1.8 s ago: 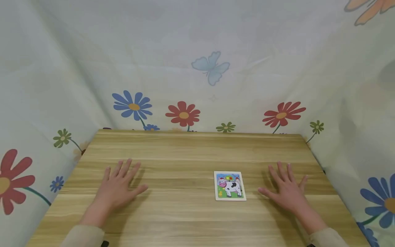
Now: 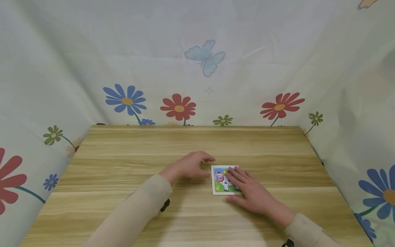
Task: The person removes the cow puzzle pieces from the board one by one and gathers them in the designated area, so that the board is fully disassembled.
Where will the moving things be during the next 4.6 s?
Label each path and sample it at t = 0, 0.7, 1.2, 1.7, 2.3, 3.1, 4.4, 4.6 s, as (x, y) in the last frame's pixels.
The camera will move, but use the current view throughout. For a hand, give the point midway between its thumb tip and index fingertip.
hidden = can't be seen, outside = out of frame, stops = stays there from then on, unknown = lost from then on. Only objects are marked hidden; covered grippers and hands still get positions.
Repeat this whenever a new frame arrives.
right hand: (222, 183) (219, 186) (218, 186) stops

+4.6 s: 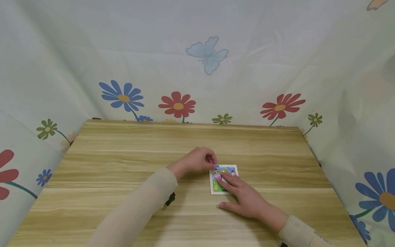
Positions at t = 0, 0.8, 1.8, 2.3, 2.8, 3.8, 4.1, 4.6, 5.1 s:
blue corner puzzle piece with cow ear: (216, 168) (185, 158) (158, 160) (151, 156) (149, 153) stops
left hand: (211, 165) (181, 155) (155, 156) (150, 152) (148, 149) (148, 147) (154, 138) (186, 145) (208, 157)

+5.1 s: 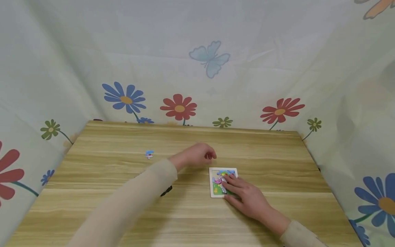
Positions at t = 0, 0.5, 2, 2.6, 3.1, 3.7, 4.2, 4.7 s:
blue puzzle piece with yellow and red pattern: (223, 173) (223, 173) (224, 174) (224, 173) (225, 173) (224, 172) (212, 162) (180, 149)
left hand: (209, 159) (216, 167) (217, 170) (217, 169) (218, 169) (218, 168) (205, 158) (176, 147)

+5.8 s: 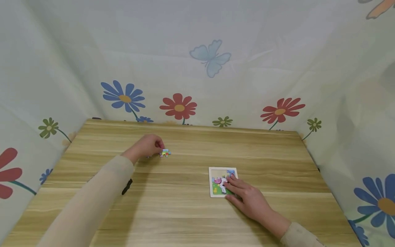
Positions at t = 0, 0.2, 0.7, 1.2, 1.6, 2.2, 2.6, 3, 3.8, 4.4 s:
left hand: (160, 149) (159, 149) (160, 151) (160, 152) (158, 146) (172, 145) (189, 152) (205, 163) (220, 171) (222, 171)

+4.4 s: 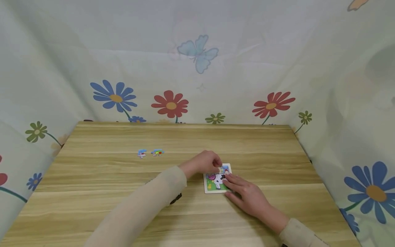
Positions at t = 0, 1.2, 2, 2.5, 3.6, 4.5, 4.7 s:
blue corner puzzle piece with windmill: (225, 169) (225, 169) (227, 168) (223, 163) (178, 146) (173, 152) (173, 152)
left hand: (216, 167) (216, 166) (220, 165) (216, 158) (173, 142) (168, 148) (168, 147)

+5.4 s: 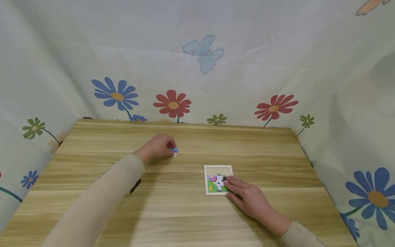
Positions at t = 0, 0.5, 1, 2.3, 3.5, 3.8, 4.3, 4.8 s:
left hand: (171, 151) (172, 151) (171, 149) (190, 155) (206, 176) (207, 178) stops

